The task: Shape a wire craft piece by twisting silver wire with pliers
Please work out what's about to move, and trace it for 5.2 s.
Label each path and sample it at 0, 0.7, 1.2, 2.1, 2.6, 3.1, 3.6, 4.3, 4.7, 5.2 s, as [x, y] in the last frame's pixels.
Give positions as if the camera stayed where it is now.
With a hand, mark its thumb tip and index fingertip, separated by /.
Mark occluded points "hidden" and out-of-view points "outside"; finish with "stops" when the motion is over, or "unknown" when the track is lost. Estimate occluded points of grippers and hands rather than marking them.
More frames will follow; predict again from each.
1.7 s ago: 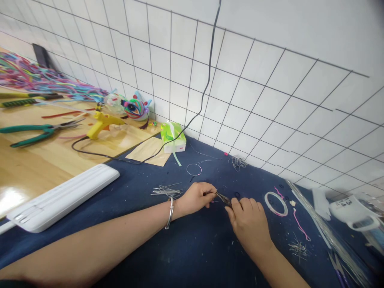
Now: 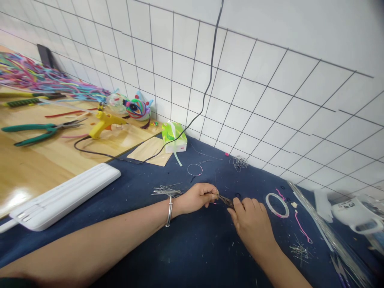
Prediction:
yellow-handled pliers: [230, 203] [232, 206] [231, 204] [240, 202] [233, 204] stops
right hand: [233, 209]/[235, 200] [231, 210]/[234, 213] [232, 209]/[234, 202] [238, 207]/[236, 200] [235, 208]/[236, 201] [234, 210]/[235, 202] [232, 210]/[233, 205] [230, 210]/[232, 211] [233, 207]/[235, 200] [231, 209]/[234, 201]

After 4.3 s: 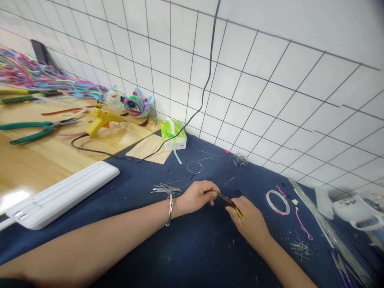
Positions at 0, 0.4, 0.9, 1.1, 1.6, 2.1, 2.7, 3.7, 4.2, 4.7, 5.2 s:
right hand: [231, 208]/[232, 208] [234, 205]/[236, 198] [232, 206]/[234, 199] [234, 206]/[236, 198] [234, 206]/[236, 198] [233, 206]/[237, 197] [234, 206]/[236, 197] [231, 207]/[234, 199] stops

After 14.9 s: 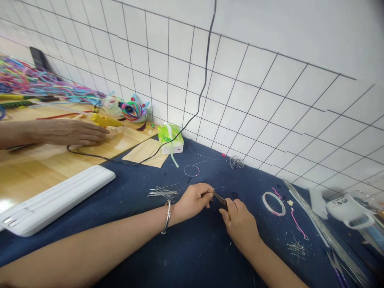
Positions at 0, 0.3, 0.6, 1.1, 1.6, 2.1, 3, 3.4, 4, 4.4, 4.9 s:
yellow-handled pliers: [225, 204] [228, 204] [230, 204] [230, 205] [235, 199] [241, 199] [235, 200] [232, 201] [234, 204] [233, 208] [231, 210]
silver wire loop piece with pink accent: [213, 194] [213, 195] [215, 198] [216, 201] [221, 222] [223, 223] [220, 224] [218, 225] [212, 207] stops
left hand: [212, 194]/[214, 200] [214, 192]/[215, 197] [216, 195]/[217, 200] [217, 197]/[217, 202] [223, 217]/[222, 223] [222, 217]/[224, 219] [223, 213]/[223, 218] [223, 214]/[222, 218] [216, 195]/[215, 198] [215, 193]/[216, 196] [216, 196]/[216, 200]
right hand: [223, 210]/[226, 200] [227, 209]/[227, 201] [228, 208]/[227, 200] [229, 211]/[226, 202] [228, 205]/[227, 201] [233, 204]/[231, 206] [227, 205]/[227, 206] [225, 206]/[224, 207] [230, 208]/[229, 203] [231, 211]/[230, 214] [230, 213]/[230, 220]

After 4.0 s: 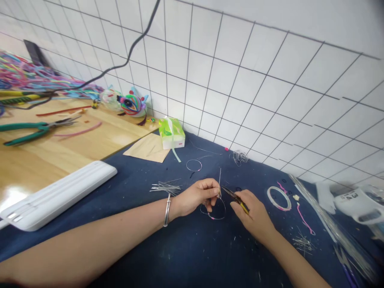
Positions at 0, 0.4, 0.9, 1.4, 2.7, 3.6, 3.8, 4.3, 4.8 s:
yellow-handled pliers: [238, 200] [238, 204] [236, 206] [235, 209] [235, 207] [232, 207] stops
right hand: [234, 204]/[233, 198] [236, 206]/[235, 210] [235, 209]/[235, 216] [235, 212]/[236, 221] [235, 210]/[238, 211] [231, 211]/[238, 211] [232, 211]/[239, 210] [231, 211]/[237, 212] [231, 212]/[237, 213]

